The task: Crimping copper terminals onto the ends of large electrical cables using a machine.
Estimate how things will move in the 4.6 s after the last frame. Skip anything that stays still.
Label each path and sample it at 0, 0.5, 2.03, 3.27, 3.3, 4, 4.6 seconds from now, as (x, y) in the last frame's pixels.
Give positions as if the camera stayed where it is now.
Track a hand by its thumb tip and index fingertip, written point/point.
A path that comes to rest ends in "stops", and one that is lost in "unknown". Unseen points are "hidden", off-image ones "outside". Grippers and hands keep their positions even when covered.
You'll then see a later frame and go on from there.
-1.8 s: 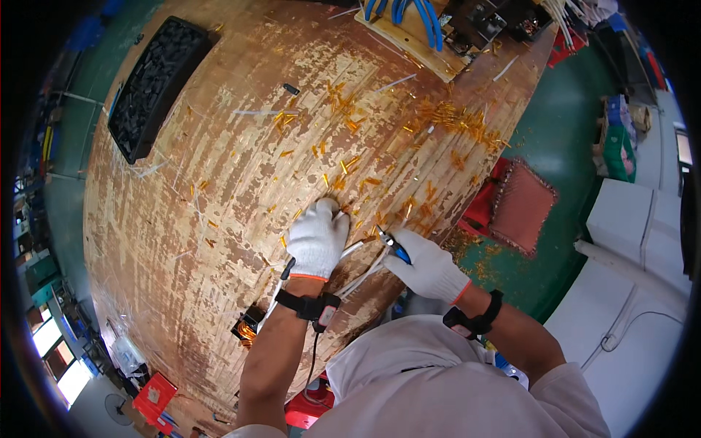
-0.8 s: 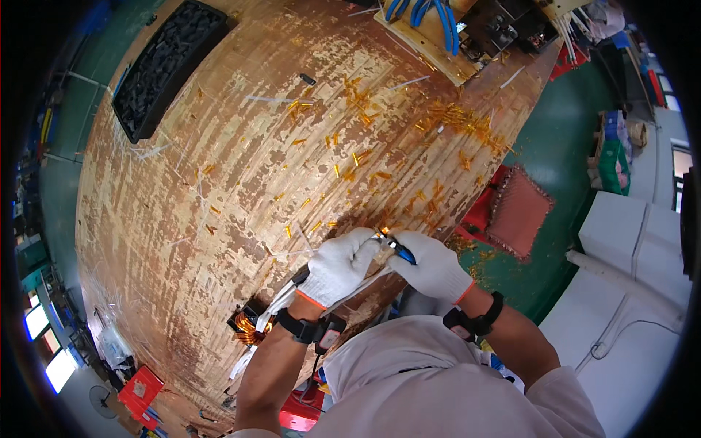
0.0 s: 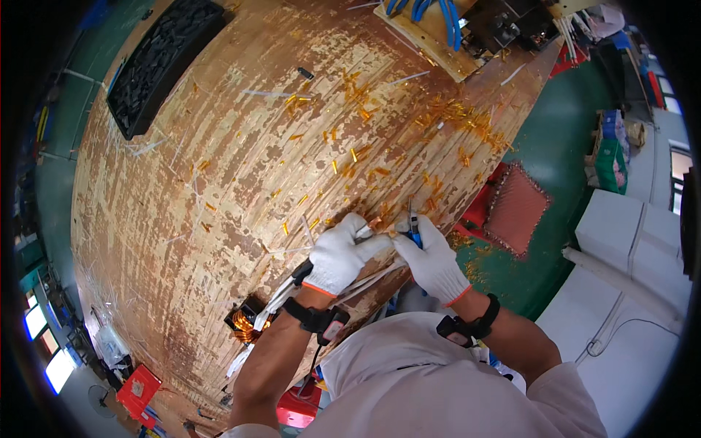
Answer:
copper toroidal coil with white leads: (245, 322) (252, 325) (252, 325) (261, 331) (261, 332) (272, 319) (259, 345)
blue-handled cutting pliers: (413, 231) (461, 237) (521, 188) (319, 143) stops
left hand: (384, 241)/(365, 238) (379, 223)/(385, 218) (301, 364)/(303, 360) (283, 343)/(289, 334) (281, 341)/(288, 332) (280, 327)/(288, 319) (269, 362)/(250, 341)
right hand: (398, 237)/(402, 231) (450, 243)/(455, 228) (514, 198)/(517, 174) (327, 274)/(303, 264) (321, 279)/(296, 269) (301, 287)/(298, 280) (309, 349)/(298, 338)

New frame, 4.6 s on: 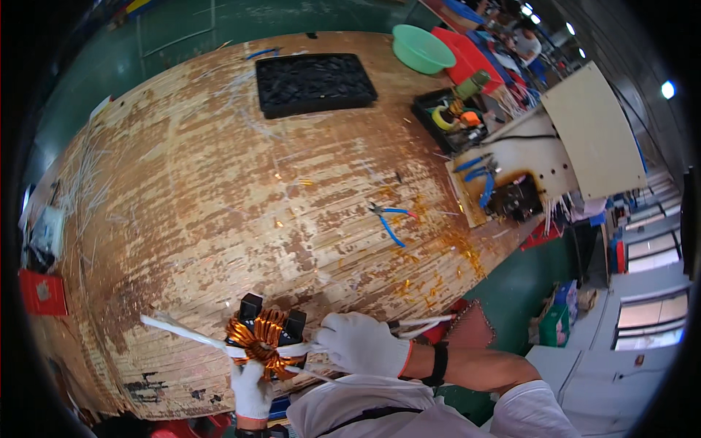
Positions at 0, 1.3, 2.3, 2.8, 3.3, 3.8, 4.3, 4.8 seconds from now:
copper toroidal coil with white leads: (263, 342) (427, 255) (440, 256) (479, 253) (479, 253) (479, 253) (482, 256) (496, 253)
red plastic stool with woven cushion: (464, 326) (474, 328) (455, 296) stops
left hand: (258, 364)/(238, 339) (454, 276)/(440, 249) (482, 242)/(473, 237) (501, 260)/(501, 249) (499, 317)/(500, 313) (493, 236)/(490, 222) (496, 228)/(489, 217) (506, 223)/(501, 219)
right hand: (328, 356)/(325, 341) (492, 336)/(488, 331) (531, 248)/(529, 239) (525, 256)/(522, 250) (563, 299)/(558, 296) (522, 206)/(519, 202) (519, 205)/(516, 200) (531, 219)/(526, 211)

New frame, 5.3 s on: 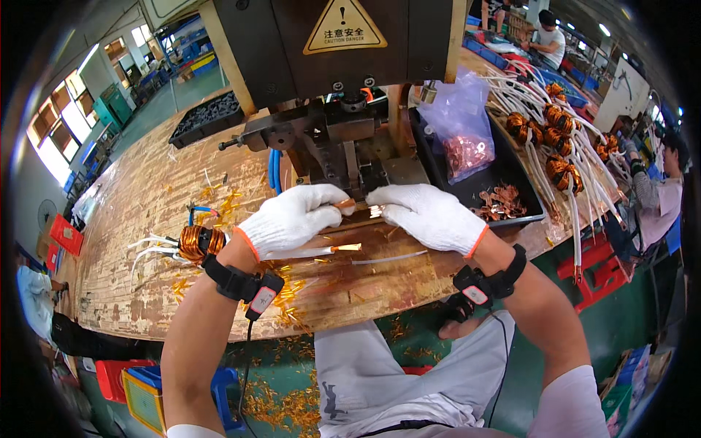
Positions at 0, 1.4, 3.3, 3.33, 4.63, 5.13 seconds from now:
copper toroidal coil with white leads: (203, 243) (210, 248) (187, 219) (187, 219) (189, 220) (207, 252)
copper ring terminal: (375, 211) (350, 207) (339, 185) (339, 185) (340, 183) (365, 222)
left hand: (338, 216)/(344, 208) (201, 271)/(195, 221) (177, 225)/(171, 186) (176, 225)/(170, 185) (176, 225)/(173, 186) (195, 256)/(187, 217)
right hand: (380, 214)/(376, 197) (365, 197)/(361, 192) (358, 172)/(358, 173) (358, 172)/(358, 174) (359, 171)/(359, 177) (386, 206)/(384, 210)

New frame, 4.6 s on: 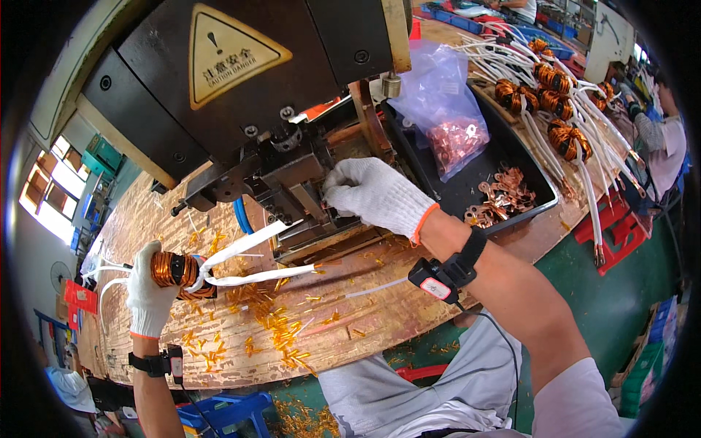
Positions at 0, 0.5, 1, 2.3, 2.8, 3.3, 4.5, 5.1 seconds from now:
copper toroidal coil with white leads: (181, 273) (203, 304) (232, 329) (232, 327) (235, 328) (206, 322) (224, 327) (232, 323)
copper ring terminal: (323, 205) (357, 242) (372, 254) (375, 234) (383, 250) (383, 238) (394, 252) (385, 244)
copper ring terminal: hidden hidden hidden hidden hidden (476, 190) (410, 268) (393, 289)
left hand: (170, 282)/(155, 246) (193, 310)/(175, 276) (225, 328)/(207, 295) (247, 344)/(229, 298) (261, 319)/(260, 292) (272, 326)/(291, 308) (265, 337)/(254, 317) (262, 332)/(250, 317)
right hand: (333, 197)/(335, 201) (369, 235)/(369, 236) (475, 197)/(470, 190) (475, 203)/(472, 198) (484, 190)/(480, 188) (486, 185)/(478, 179) (422, 264)/(415, 260) (410, 282)/(399, 275)

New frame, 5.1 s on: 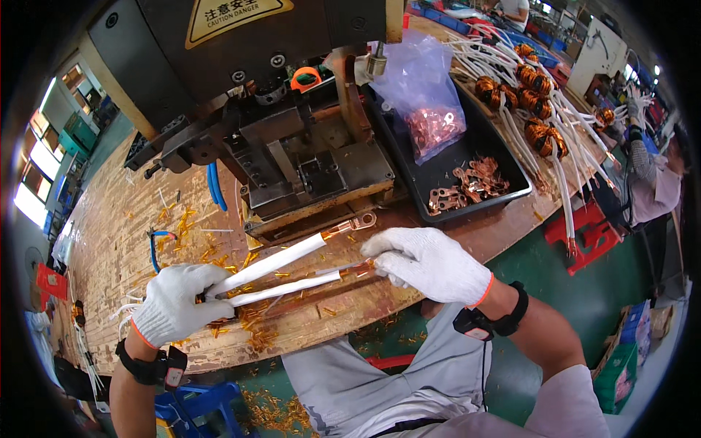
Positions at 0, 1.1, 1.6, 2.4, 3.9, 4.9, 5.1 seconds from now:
copper toroidal coil with white leads: (197, 300) (185, 306) (186, 314) (189, 296) (131, 249) stops
copper ring terminal: (356, 223) (348, 213) (355, 220) (337, 196) (293, 245) stops
copper ring terminal: (364, 266) (360, 275) (370, 287) (350, 246) (300, 180) stops
left hand: (228, 311)/(216, 294) (184, 330)/(168, 279) (191, 333)/(169, 298) (180, 299)/(153, 265) (122, 244)/(120, 218) stops
right hand: (382, 259)/(370, 253) (382, 266)/(371, 259) (390, 279)/(377, 274) (371, 240)/(357, 233) (310, 171)/(306, 173) (304, 175)/(310, 175) (305, 174)/(309, 179)

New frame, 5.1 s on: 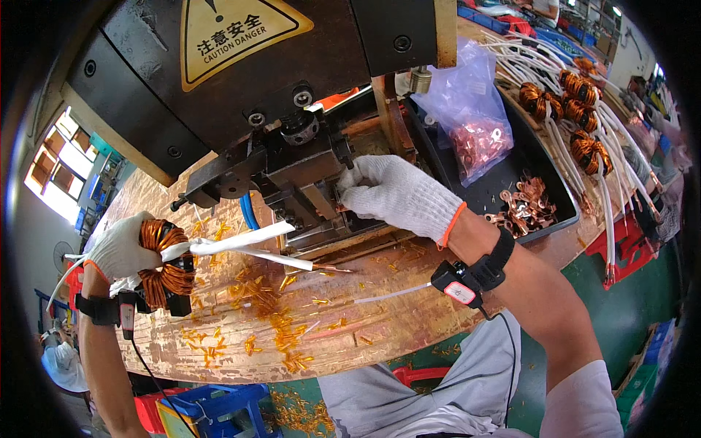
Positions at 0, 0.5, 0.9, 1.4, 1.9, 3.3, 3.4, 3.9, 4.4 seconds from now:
copper toroidal coil with white leads: (166, 265) (169, 265) (169, 270) (162, 326) (293, 420) hidden (636, 55) (580, 78) (582, 80)
copper ring terminal: (333, 268) (335, 270) (337, 266) (445, 367) hidden hidden hidden hidden hidden
left hand: (158, 263)/(152, 231) (158, 264)/(152, 231) (157, 271)/(152, 237) (149, 344)/(114, 300) outside (272, 370)/(257, 339) (276, 371)/(262, 343) (279, 366)/(266, 345) (281, 358)/(270, 342)
right hand: (345, 201)/(350, 204) (346, 199)/(351, 202) (346, 201)/(348, 202) (337, 398)/(316, 285) outside/(323, 427) (654, 105)/(651, 98) (635, 91)/(635, 91) (602, 97)/(605, 93) (640, 140)/(633, 112)

